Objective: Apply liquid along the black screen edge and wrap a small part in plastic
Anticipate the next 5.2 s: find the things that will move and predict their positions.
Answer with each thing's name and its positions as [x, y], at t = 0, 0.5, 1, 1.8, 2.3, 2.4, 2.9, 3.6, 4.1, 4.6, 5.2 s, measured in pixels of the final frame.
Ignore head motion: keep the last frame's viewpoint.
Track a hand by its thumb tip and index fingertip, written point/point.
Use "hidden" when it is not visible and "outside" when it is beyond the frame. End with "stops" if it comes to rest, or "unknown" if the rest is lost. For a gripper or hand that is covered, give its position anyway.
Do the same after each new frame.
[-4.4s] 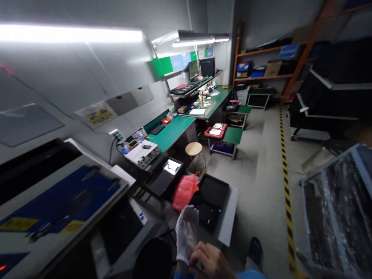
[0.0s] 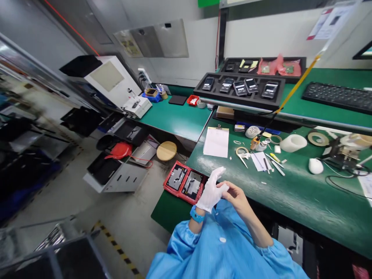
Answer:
roll of masking tape: [242, 153] [242, 153] [242, 153] [242, 153] [242, 153] [242, 153] [241, 153] [239, 143] [244, 147] stops
left hand: [227, 185]/[224, 170] [238, 165]/[237, 160] [248, 158]/[241, 148] [258, 164]/[244, 146] [248, 163]/[242, 152] [239, 157]/[236, 153] [223, 151]/[222, 154] [227, 145]/[223, 145] [235, 147]/[232, 147] stops
right hand: [221, 193]/[216, 191] [230, 179]/[223, 175] [234, 172]/[227, 170] [251, 164]/[238, 162] [251, 151]/[235, 162] [241, 151]/[235, 161] [235, 157]/[235, 157] [241, 150]/[238, 153] [246, 151]/[242, 154] [245, 154]/[243, 157] [247, 154]/[243, 157]

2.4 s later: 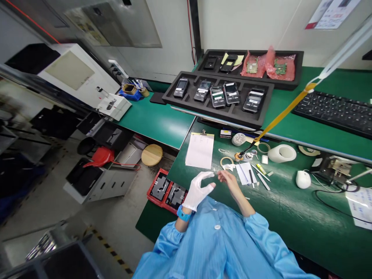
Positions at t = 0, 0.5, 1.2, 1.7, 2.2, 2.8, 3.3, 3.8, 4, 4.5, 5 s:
roll of masking tape: [227, 164] [227, 161] [217, 162] [224, 164] [228, 166] [225, 166] [221, 178] [221, 180] [217, 180] [222, 200] [220, 208]
left hand: [215, 182]/[213, 175] [197, 173]/[199, 174] [203, 165]/[201, 162] [212, 168]/[210, 164] [210, 168]/[209, 167] [211, 168]/[210, 167] [212, 172]/[213, 172] [221, 187]/[217, 187] [219, 191]/[218, 188] [229, 209]/[220, 197] [229, 196]/[224, 195]
right hand: [221, 169]/[216, 177] [220, 166]/[220, 165] [219, 172]/[217, 171] [225, 171]/[223, 171] [227, 170]/[226, 171] [227, 173]/[224, 173] [233, 187]/[225, 185] [228, 182]/[228, 180] [227, 184]/[226, 186] [228, 192]/[227, 197] [231, 190]/[231, 186]

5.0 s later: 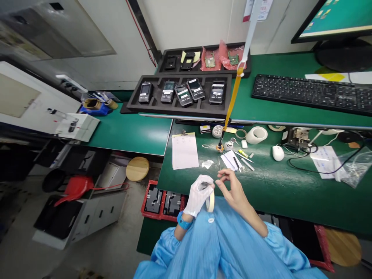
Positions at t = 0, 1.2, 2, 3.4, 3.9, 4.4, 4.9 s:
roll of masking tape: [210, 200] [213, 191] [214, 184] [211, 192] [210, 193] [211, 191] [211, 188]
left hand: [216, 186]/[212, 186] [218, 202]/[220, 198] [204, 188]/[205, 190] [195, 171]/[181, 165] [196, 173]/[185, 167] [198, 174]/[188, 169] [201, 174]/[193, 168]
right hand: [216, 179]/[216, 176] [217, 190]/[214, 195] [211, 193]/[208, 196] [199, 188]/[200, 193] [198, 189]/[198, 194] [198, 187]/[201, 193] [196, 185]/[202, 186]

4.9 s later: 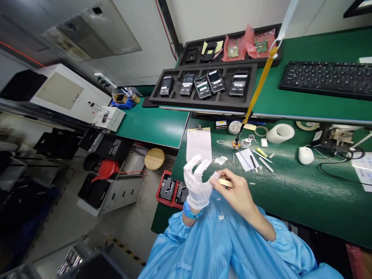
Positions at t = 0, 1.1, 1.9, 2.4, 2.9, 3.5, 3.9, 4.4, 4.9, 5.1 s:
roll of masking tape: [225, 183] [212, 172] [222, 172] [221, 168] [224, 165] [224, 164] [223, 177] [230, 200] [227, 188] [227, 189]
left hand: [215, 168]/[208, 161] [225, 174]/[212, 154] [234, 194]/[221, 166] [229, 184]/[223, 176] [230, 187]/[224, 179] [229, 184]/[222, 177] [224, 174]/[219, 164] [216, 162]/[207, 157] [220, 166]/[215, 161] [219, 165]/[213, 162]
right hand: [210, 178]/[216, 180] [217, 185]/[210, 168] [221, 171]/[218, 170] [223, 175]/[218, 167] [222, 187]/[220, 160] [223, 182]/[220, 159] [224, 202]/[220, 180] [226, 217]/[231, 213] [222, 190]/[227, 199] [220, 185]/[227, 198]

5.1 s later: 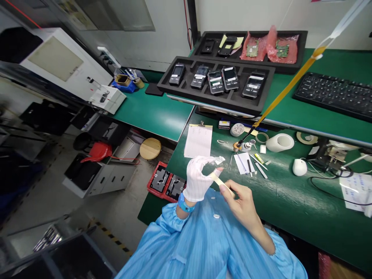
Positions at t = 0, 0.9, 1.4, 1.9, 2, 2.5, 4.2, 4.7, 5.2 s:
roll of masking tape: [226, 189] [228, 187] [221, 176] [222, 177] [222, 176] [222, 174] hidden hidden [218, 172]
left hand: [221, 165]/[214, 161] [220, 163]/[213, 162] [229, 169]/[224, 163] [236, 189]/[223, 157] [237, 190]/[223, 158] [224, 177]/[220, 160] unknown
right hand: [220, 184]/[224, 199] [220, 182]/[228, 201] [222, 182]/[220, 190] [248, 174]/[215, 179] [238, 171]/[216, 177] [226, 181]/[222, 186] unknown

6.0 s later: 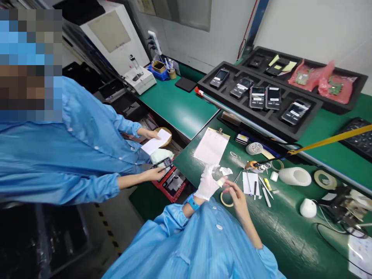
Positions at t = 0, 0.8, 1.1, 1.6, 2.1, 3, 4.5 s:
black device housing frame: hidden [208, 161] [208, 161] [208, 161] [206, 162] [217, 145] [217, 145]
small screen panel: hidden hidden hidden hidden hidden [206, 160] [214, 174]
left hand: [225, 178]/[219, 168] [230, 189]/[228, 185] [230, 190]/[227, 187] [218, 183]/[215, 185] [195, 182]/[192, 183] [198, 185]/[196, 188] [218, 175]/[217, 168]
right hand: [225, 187]/[221, 183] [222, 191]/[217, 191] [221, 192]/[216, 192] [209, 189]/[207, 191] [211, 167]/[209, 160] [211, 157]/[212, 151] [226, 183]/[224, 180]

